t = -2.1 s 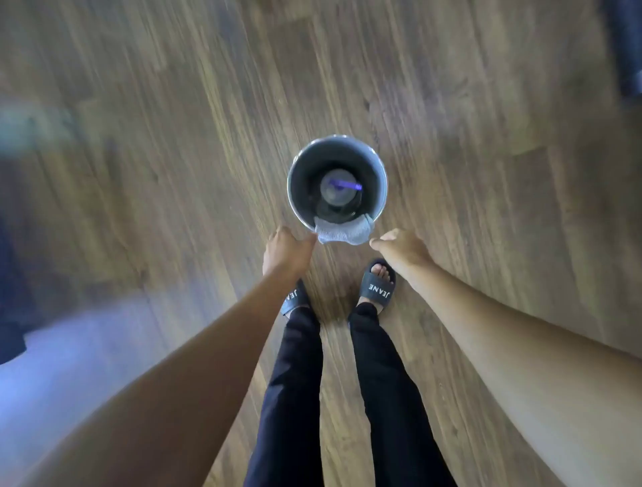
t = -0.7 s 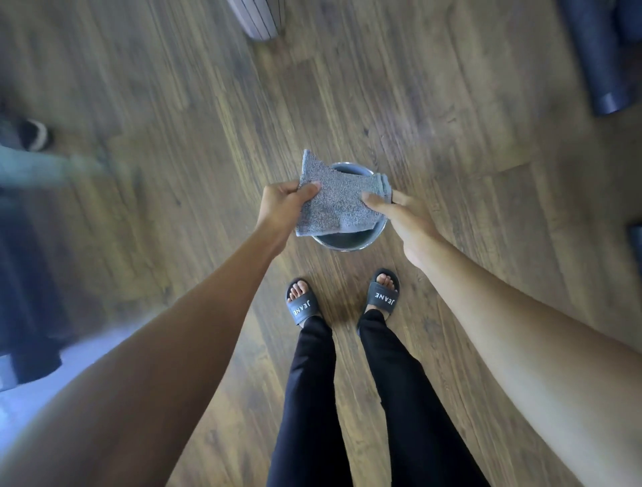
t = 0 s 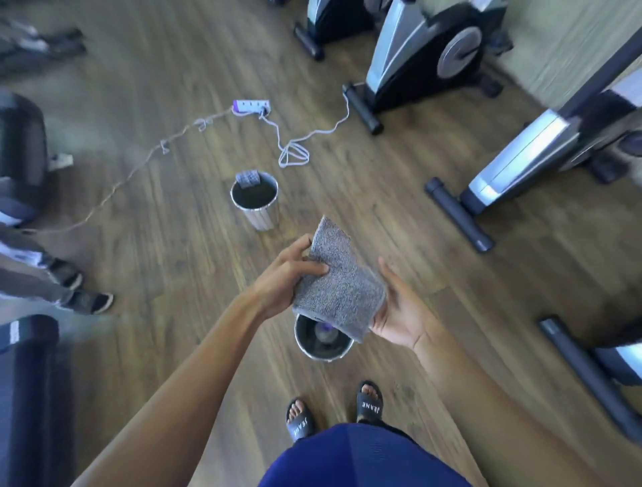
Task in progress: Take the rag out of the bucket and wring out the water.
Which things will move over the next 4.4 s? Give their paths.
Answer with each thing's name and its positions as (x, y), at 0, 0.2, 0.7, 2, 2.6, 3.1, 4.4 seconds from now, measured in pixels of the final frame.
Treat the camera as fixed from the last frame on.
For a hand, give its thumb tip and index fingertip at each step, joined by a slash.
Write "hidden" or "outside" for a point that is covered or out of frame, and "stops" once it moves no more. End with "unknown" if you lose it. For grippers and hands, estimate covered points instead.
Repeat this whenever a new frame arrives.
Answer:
gray cleaning rag: (339, 281) (356, 256) (382, 221) (460, 240) outside outside outside
left hand: (328, 272)/(333, 246) (341, 246)/(350, 220) (341, 216)/(344, 223) (467, 223)/(476, 223) outside outside unknown
right hand: (374, 254)/(344, 264) (398, 232)/(354, 232) (407, 195)/(385, 190) (487, 210)/(462, 214) outside outside unknown

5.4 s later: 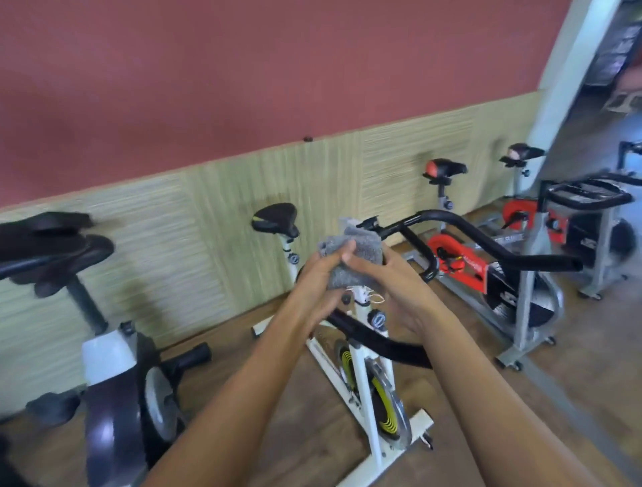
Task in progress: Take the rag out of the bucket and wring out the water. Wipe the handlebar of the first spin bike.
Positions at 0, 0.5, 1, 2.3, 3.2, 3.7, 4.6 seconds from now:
gray cleaning rag: (351, 257) (476, 205) (556, 238) (414, 370) (408, 369) (442, 339) (397, 328)
left hand: (360, 241)/(365, 242) (480, 195)/(490, 196) (540, 214)/(544, 216) (447, 357)/(454, 372) (447, 348)/(448, 361) (468, 332)/(445, 336) (448, 340)/(445, 355)
right hand: (342, 251)/(348, 234) (464, 200)/(469, 191) (552, 237)/(552, 223) (442, 376)/(445, 373) (424, 368)/(435, 370) (431, 332)/(461, 353) (392, 320)/(419, 329)

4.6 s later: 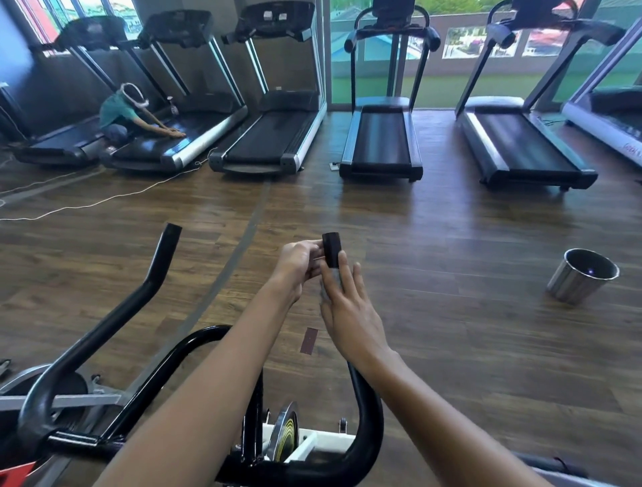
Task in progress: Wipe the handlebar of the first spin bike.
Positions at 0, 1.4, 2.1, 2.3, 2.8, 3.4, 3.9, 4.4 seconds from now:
gray cleaning rag: (331, 283) (342, 346) (356, 415) (332, 456) (343, 473) (269, 451) (253, 462) (213, 477)
left hand: (315, 251)/(330, 244) (328, 270)/(337, 260) (254, 425)/(256, 393) (256, 432)/(256, 399) (241, 436)/(251, 401) (111, 486)/(105, 447) outside/(115, 484) outside
right hand: (322, 300)/(327, 261) (336, 357)/(342, 313) (340, 412)/(345, 372) (311, 450)/(325, 411) (317, 471)/(324, 427) outside/(226, 440) outside/(226, 439) outside/(190, 436)

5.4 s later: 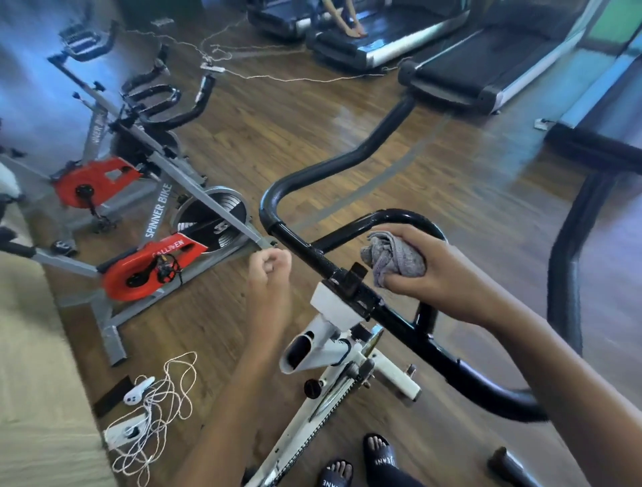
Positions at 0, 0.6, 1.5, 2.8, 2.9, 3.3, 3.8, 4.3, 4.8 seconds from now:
gray cleaning rag: (393, 256) (349, 280) (387, 195) (376, 136) (383, 129) (375, 138) (388, 123) (388, 122) (386, 112)
left hand: (283, 247)/(289, 250) (273, 227)/(269, 214) (375, 179)/(370, 186) (373, 105)/(346, 89) (364, 88)/(338, 81) (382, 78)/(403, 82) (366, 74)/(383, 100) (386, 61)/(414, 89) (364, 54)/(394, 57)
right hand: (380, 276)/(370, 230) (364, 303)/(329, 266) (385, 193)/(363, 182) (390, 106)/(381, 100) (385, 107)/(383, 93) (382, 93)/(374, 75) (402, 81)/(385, 65) (396, 86)/(368, 80) (401, 56)/(386, 56)

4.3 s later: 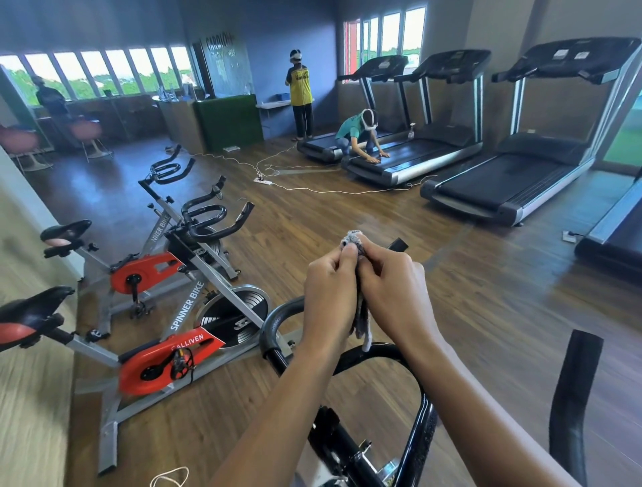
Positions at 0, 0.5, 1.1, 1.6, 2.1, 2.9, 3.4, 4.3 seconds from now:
gray cleaning rag: (358, 286) (356, 278) (383, 267) (383, 264) (318, 307) (332, 287) (336, 291) (343, 285)
left hand: (355, 243)/(377, 264) (339, 236)/(361, 239) (384, 275)/(384, 265) (380, 296)/(377, 282) (321, 270)/(355, 286) (328, 286)/(349, 278) (304, 243)/(357, 260) (345, 302)/(346, 287)
right hand: (365, 258)/(342, 253) (364, 242)/(357, 236) (377, 231)/(356, 233) (375, 231)/(364, 231) (317, 337)/(295, 318) (323, 289)/(329, 285) (321, 297)/(314, 265) (344, 275)/(329, 275)

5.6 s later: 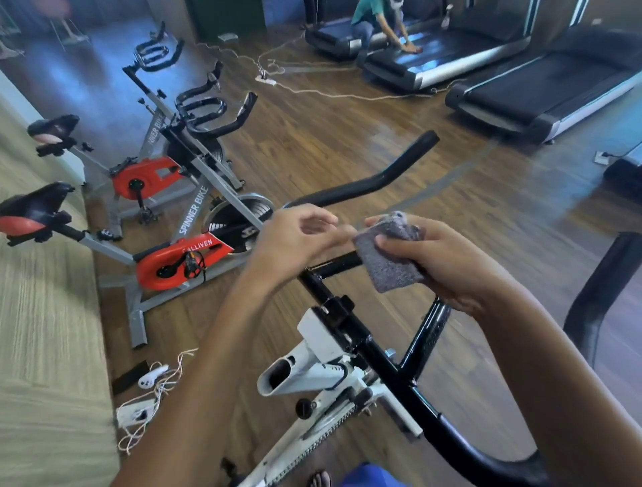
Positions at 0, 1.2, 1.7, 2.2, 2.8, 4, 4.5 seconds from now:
gray cleaning rag: (389, 252) (343, 246) (312, 290) (299, 266) (301, 275) (414, 360) (414, 398)
left hand: (356, 234)/(341, 229) (280, 226)/(276, 212) (280, 225)/(278, 212) (284, 229)/(282, 212) (284, 228)/(282, 212) (396, 362)/(430, 330) (411, 402)/(423, 382)
right hand: (376, 245)/(365, 233) (345, 255)/(320, 237) (321, 291)/(290, 301) (315, 265)/(281, 267) (312, 268)/(279, 278) (483, 396)/(479, 437) (472, 423)/(478, 468)

